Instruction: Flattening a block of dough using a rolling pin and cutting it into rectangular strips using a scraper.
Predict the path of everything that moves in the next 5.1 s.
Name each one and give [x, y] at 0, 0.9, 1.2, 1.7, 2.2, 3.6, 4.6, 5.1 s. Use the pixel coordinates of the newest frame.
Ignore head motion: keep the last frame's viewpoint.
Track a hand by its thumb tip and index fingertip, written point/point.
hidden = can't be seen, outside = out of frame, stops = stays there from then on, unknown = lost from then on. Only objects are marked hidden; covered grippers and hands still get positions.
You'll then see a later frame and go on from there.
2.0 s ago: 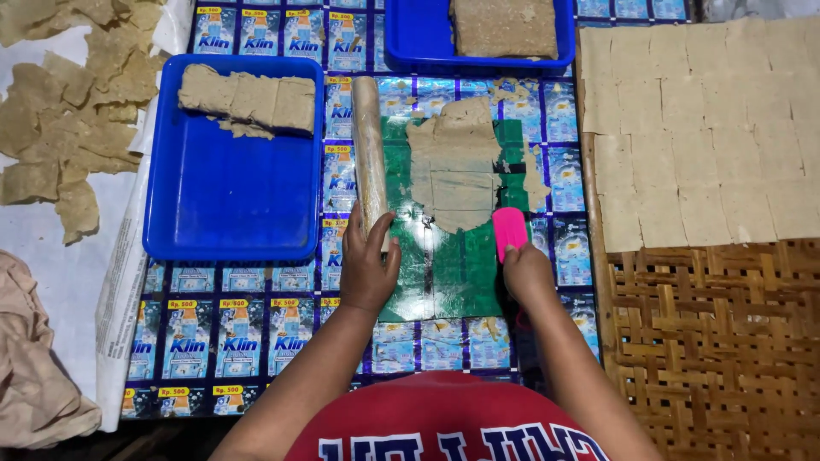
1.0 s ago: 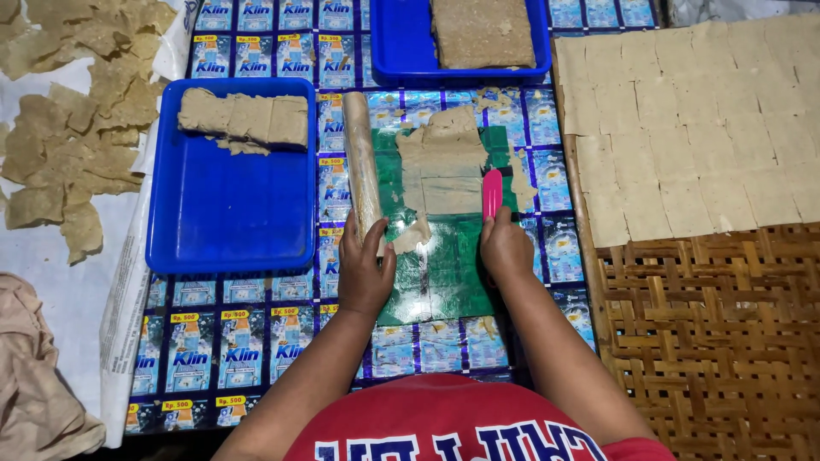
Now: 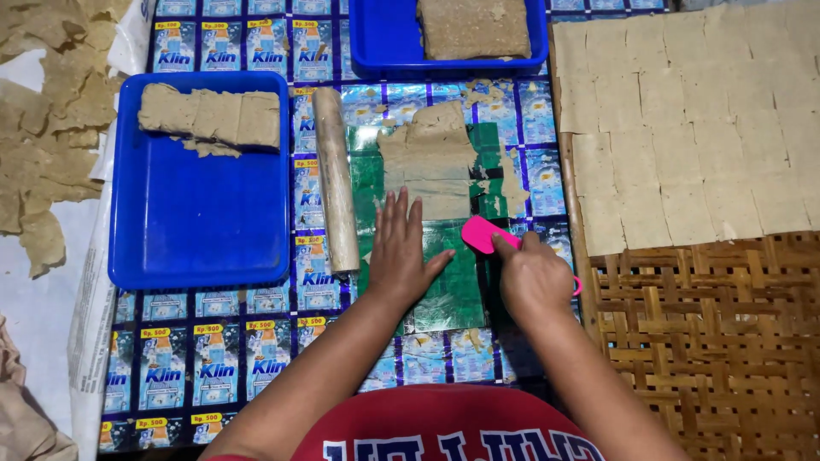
pink plastic scraper: [512, 250] [501, 220] [499, 221] [499, 221] [499, 221] [499, 221] [452, 272] [427, 184]
small rectangular dough piece: [438, 199] [392, 180] [410, 193] [508, 259] [614, 318] [612, 283] stops
left hand: [452, 251]/[416, 198] [370, 162]/[378, 164] [392, 176]/[407, 171] [475, 231]/[499, 231] [558, 286]/[588, 327] [546, 321]/[572, 327] [365, 272]/[357, 239] [366, 272]/[360, 240]
right hand: [514, 259]/[496, 240] [485, 237]/[488, 205] [470, 214]/[451, 204] [537, 267]/[535, 264] [642, 323]/[634, 312] [633, 324]/[645, 310] [451, 289]/[435, 270] [433, 199]/[424, 183]

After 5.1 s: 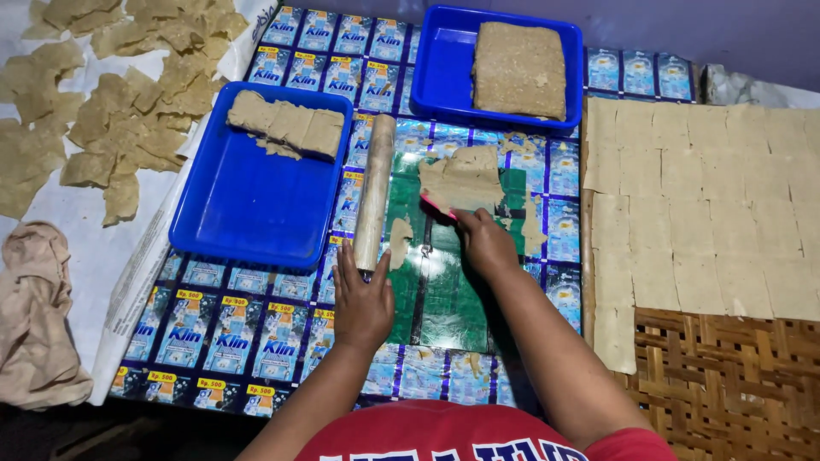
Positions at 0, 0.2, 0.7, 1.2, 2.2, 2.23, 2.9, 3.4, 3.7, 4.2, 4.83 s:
pink plastic scraper: [455, 215] [484, 220] [521, 164] [501, 218] [507, 210] [505, 212] [523, 202] [500, 206] [487, 235] [460, 187] [459, 191]
ragged sheet of dough: [461, 179] [463, 172] [459, 178] [456, 202] [459, 186] [459, 188] [461, 173] [456, 175] [456, 168] stops
left hand: [387, 282]/[386, 251] [386, 293]/[398, 257] [405, 239]/[420, 217] [426, 225]/[432, 210] [481, 200]/[471, 159] [478, 200]/[471, 159] [433, 198]/[434, 164] [456, 225]/[447, 191] [451, 222]/[431, 183] [450, 186]/[430, 146] [442, 173]/[435, 142]
right hand: [460, 227]/[454, 212] [485, 215]/[486, 212] [520, 158]/[519, 152] [505, 229]/[495, 208] [504, 203]/[508, 213] [503, 203]/[507, 214] [523, 212]/[517, 199] [496, 216]/[491, 208] [483, 236]/[482, 235] [456, 202]/[457, 174] [455, 208]/[458, 182]

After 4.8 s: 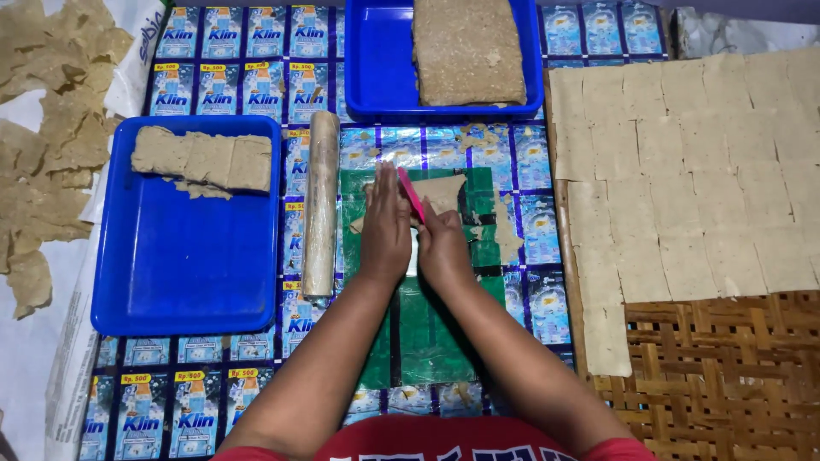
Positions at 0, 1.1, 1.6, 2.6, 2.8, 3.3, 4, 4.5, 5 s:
wooden rolling pin: [320, 204] [337, 216] [422, 219] [428, 229] [429, 225] [447, 200] [430, 224] [428, 246] [426, 222]
pink plastic scraper: [423, 216] [448, 374] stops
left hand: [401, 201]/[389, 167] [336, 266]/[297, 228] [390, 231]/[397, 187] [380, 200]/[378, 206] [380, 199]/[377, 202] [395, 173]/[387, 185] [383, 198]/[378, 190] [390, 244]/[379, 215] [388, 206]/[378, 185]
right hand: [425, 230]/[423, 201] [442, 359]/[436, 326] [470, 190]/[483, 195] [476, 200]/[485, 212] [477, 199]/[483, 208] [493, 165]/[499, 177] [484, 201]/[484, 177] [472, 245]/[495, 203] [470, 204]/[484, 168]

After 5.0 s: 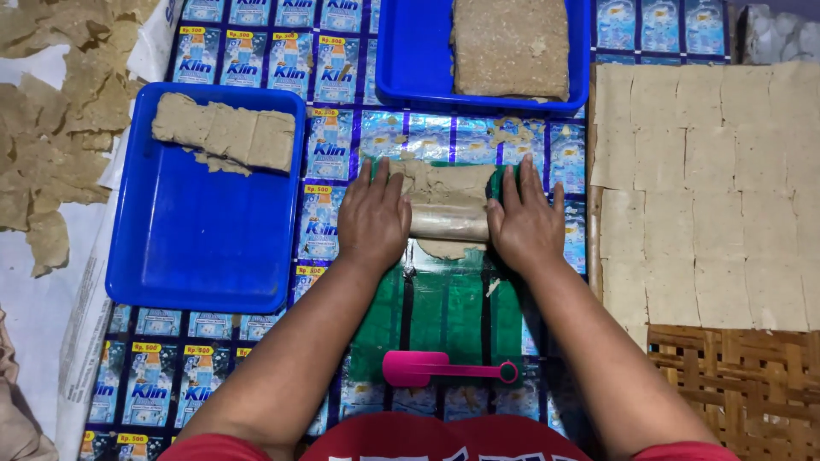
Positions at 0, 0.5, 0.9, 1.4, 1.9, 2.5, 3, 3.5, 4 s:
wooden rolling pin: [446, 222] [446, 225] [448, 246] [449, 246] [449, 218] [445, 227] [512, 188] [450, 250] [450, 229]
left hand: [406, 197]/[399, 175] [404, 206]/[392, 169] [404, 250]/[398, 216] [409, 251]/[397, 215] [409, 186]/[402, 155] [443, 275]/[441, 256] [449, 243]/[444, 235] [407, 213]/[398, 176] [409, 191]/[398, 150]
right hand: [492, 203]/[511, 166] [490, 208]/[511, 174] [488, 248]/[518, 211] [485, 252]/[519, 213] [491, 192]/[510, 157] [483, 251]/[493, 215] [531, 246]/[564, 218] [489, 272]/[496, 235] [486, 208]/[497, 176]

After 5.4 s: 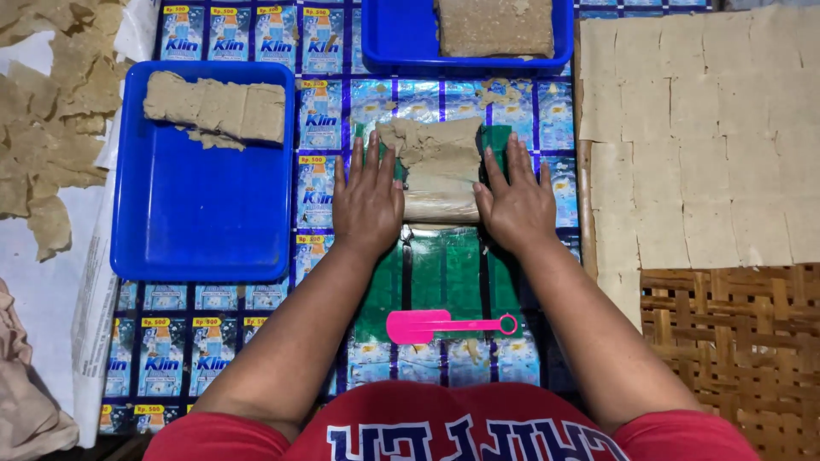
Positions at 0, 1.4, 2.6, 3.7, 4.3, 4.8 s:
wooden rolling pin: [441, 207] [440, 171] [440, 247] [437, 203] [359, 170] [353, 196]
pink plastic scraper: [451, 325] [451, 325] [451, 325] [451, 325] [447, 319] [475, 300]
left hand: [397, 182]/[388, 145] [393, 107]/[367, 61] [403, 279]/[387, 233] [410, 212]/[401, 163] [371, 234]/[342, 216] [364, 257]/[334, 227]
right hand: [477, 186]/[489, 148] [484, 104]/[504, 62] [477, 269]/[507, 222] [472, 192]/[484, 148] [448, 330]/[447, 307] [471, 305]/[485, 304]

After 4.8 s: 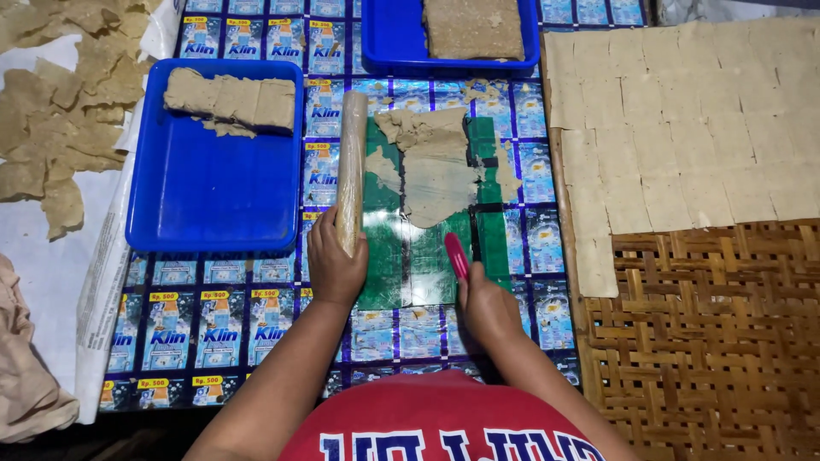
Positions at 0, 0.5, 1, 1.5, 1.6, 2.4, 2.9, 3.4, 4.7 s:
pink plastic scraper: [465, 277] [477, 240] [475, 208] [467, 195] [441, 212] [417, 209] [421, 241] [540, 205] [549, 184]
right hand: [461, 281]/[475, 280] [472, 241]/[484, 240] [469, 209]/[482, 208] [461, 195]/[468, 200] [439, 214]/[450, 212] [414, 213]/[425, 214] [417, 246]/[427, 248] [530, 206]/[524, 206] [534, 188]/[531, 186]

